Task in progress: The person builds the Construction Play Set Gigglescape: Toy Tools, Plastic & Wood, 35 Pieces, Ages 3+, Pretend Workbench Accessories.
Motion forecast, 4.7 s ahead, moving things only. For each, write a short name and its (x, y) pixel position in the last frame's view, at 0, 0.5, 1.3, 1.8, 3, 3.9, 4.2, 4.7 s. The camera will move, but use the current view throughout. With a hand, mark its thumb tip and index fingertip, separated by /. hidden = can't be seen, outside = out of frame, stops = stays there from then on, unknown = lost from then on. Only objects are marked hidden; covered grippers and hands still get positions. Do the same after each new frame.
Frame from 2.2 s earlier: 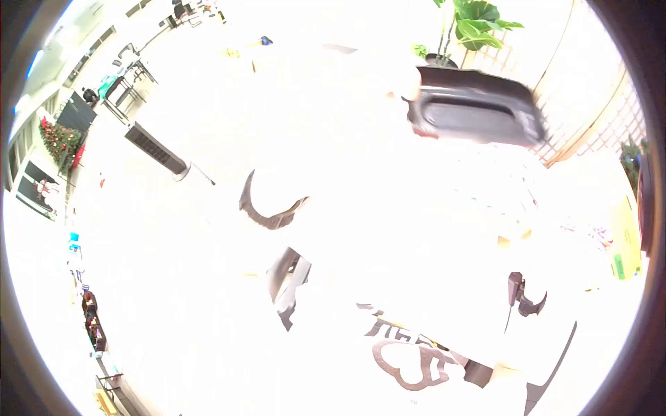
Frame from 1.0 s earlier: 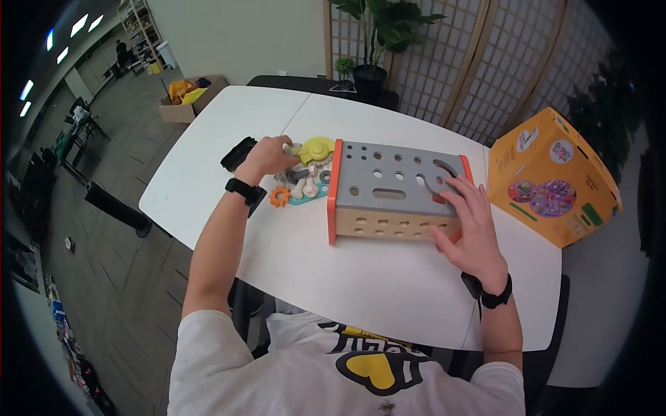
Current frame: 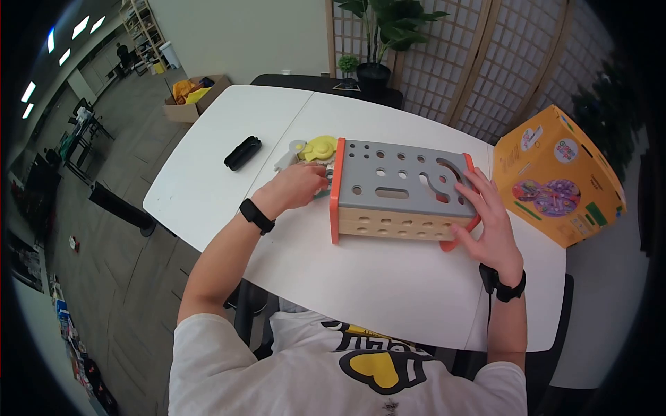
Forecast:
wooden toy toolbox workbench with orange ends: (401, 190) (403, 193) (404, 210) stops
white toy bolt: (326, 162) (346, 120) (467, 198) (471, 195) (471, 195) (467, 204) (470, 199) (472, 199)
left hand: (311, 190)/(322, 188) (347, 123)/(341, 111) (475, 195)/(459, 180) (468, 192)/(475, 189) (469, 198)/(474, 193) (469, 192)/(469, 187) (467, 196)/(471, 196) (469, 193)/(468, 194)
right hand: (458, 227)/(458, 188) (467, 226)/(471, 188) stops

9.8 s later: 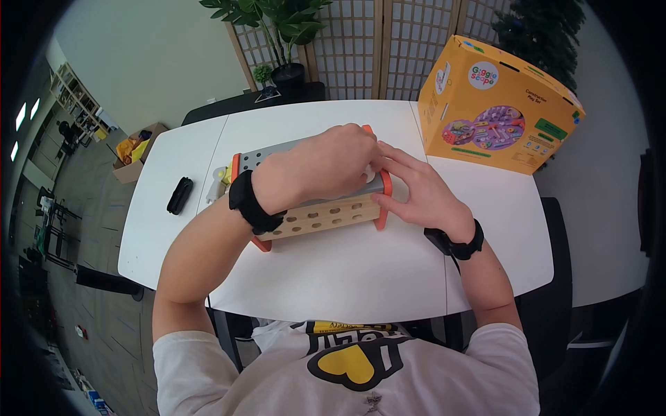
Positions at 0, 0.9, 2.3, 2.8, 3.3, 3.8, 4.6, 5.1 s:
wooden toy toolbox workbench with orange ends: (315, 204) (317, 203) (319, 211) (298, 179) (307, 175) (323, 177) stops
white toy bolt: (369, 174) (369, 179) (367, 179) (355, 185) (342, 191) stops
left hand: (360, 173)/(364, 172) (356, 172)/(361, 166) (359, 178)/(359, 174) (362, 185)/(354, 179) (344, 214)/(344, 193) (314, 213)/(318, 187) (215, 204)/(218, 192) (221, 206)/(223, 198)
right hand: (379, 199)/(374, 161) (379, 199)/(372, 160) (379, 198)/(373, 160) (384, 209)/(370, 157) (393, 215)/(384, 162) (394, 213)/(389, 163) stops

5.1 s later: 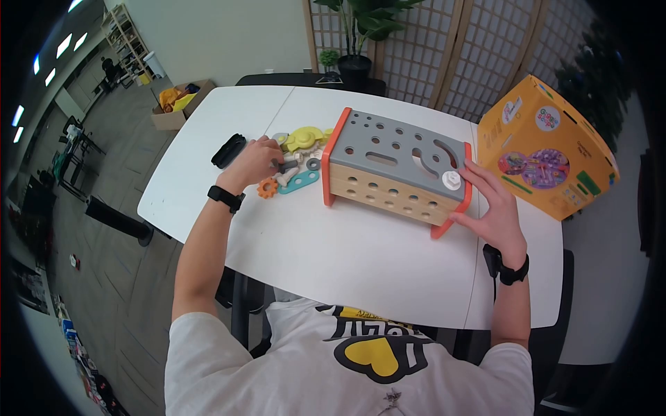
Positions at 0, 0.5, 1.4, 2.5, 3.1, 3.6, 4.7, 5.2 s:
wooden toy toolbox workbench with orange ends: (395, 168) (396, 167) (395, 168) (397, 164) (404, 175) (416, 182) (415, 205) (408, 195)
gray toy bolt: (287, 164) (283, 162) (283, 154) (408, 201) (383, 182) stops
left hand: (274, 171)/(279, 164) (271, 167)/(273, 164) (289, 155)/(292, 145) (397, 206)/(407, 191) (359, 215)/(381, 190) (359, 219)/(377, 213) (351, 216)/(343, 186) (346, 225)/(335, 211)
right hand: (454, 218)/(464, 172) (451, 216)/(463, 174) (449, 216)/(461, 176) (447, 215)/(458, 175) (463, 215)/(465, 172) (471, 210)/(469, 188) (487, 180)/(482, 146) (463, 141)/(459, 146)

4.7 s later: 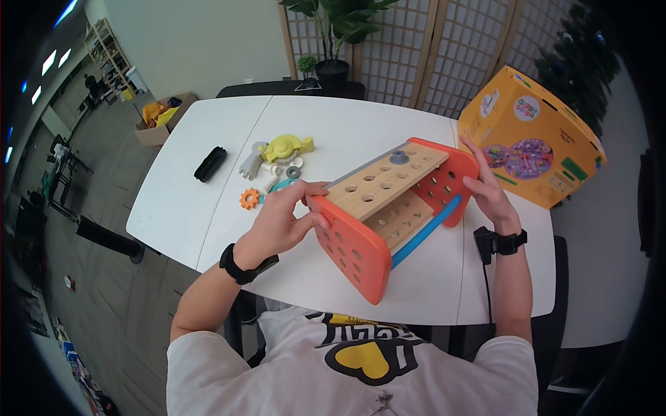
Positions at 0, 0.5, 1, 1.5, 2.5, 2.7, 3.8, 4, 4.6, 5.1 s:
gray toy bolt: (399, 158) (399, 158) (399, 158) (399, 158) (399, 158) (399, 158) (364, 188) stops
gray toy nut: (293, 172) (293, 172) (293, 172) (308, 166) (354, 151) (354, 147) (384, 188) (379, 190) (374, 191) (372, 192)
left hand: (329, 222)/(320, 193) (327, 231)/(315, 217) (336, 270)/(334, 253) (297, 171)/(285, 170) (348, 153)/(352, 140) (344, 144)/(352, 138) (353, 178)/(344, 183) stops
right hand: (465, 175)/(460, 141) (440, 138)/(436, 143) (396, 126)/(396, 129) (389, 145)/(386, 119) (366, 161)/(358, 142) (366, 155)/(357, 136) (387, 187)/(391, 181) (379, 189)/(384, 185) (374, 187)/(379, 185) (372, 190)/(383, 191)

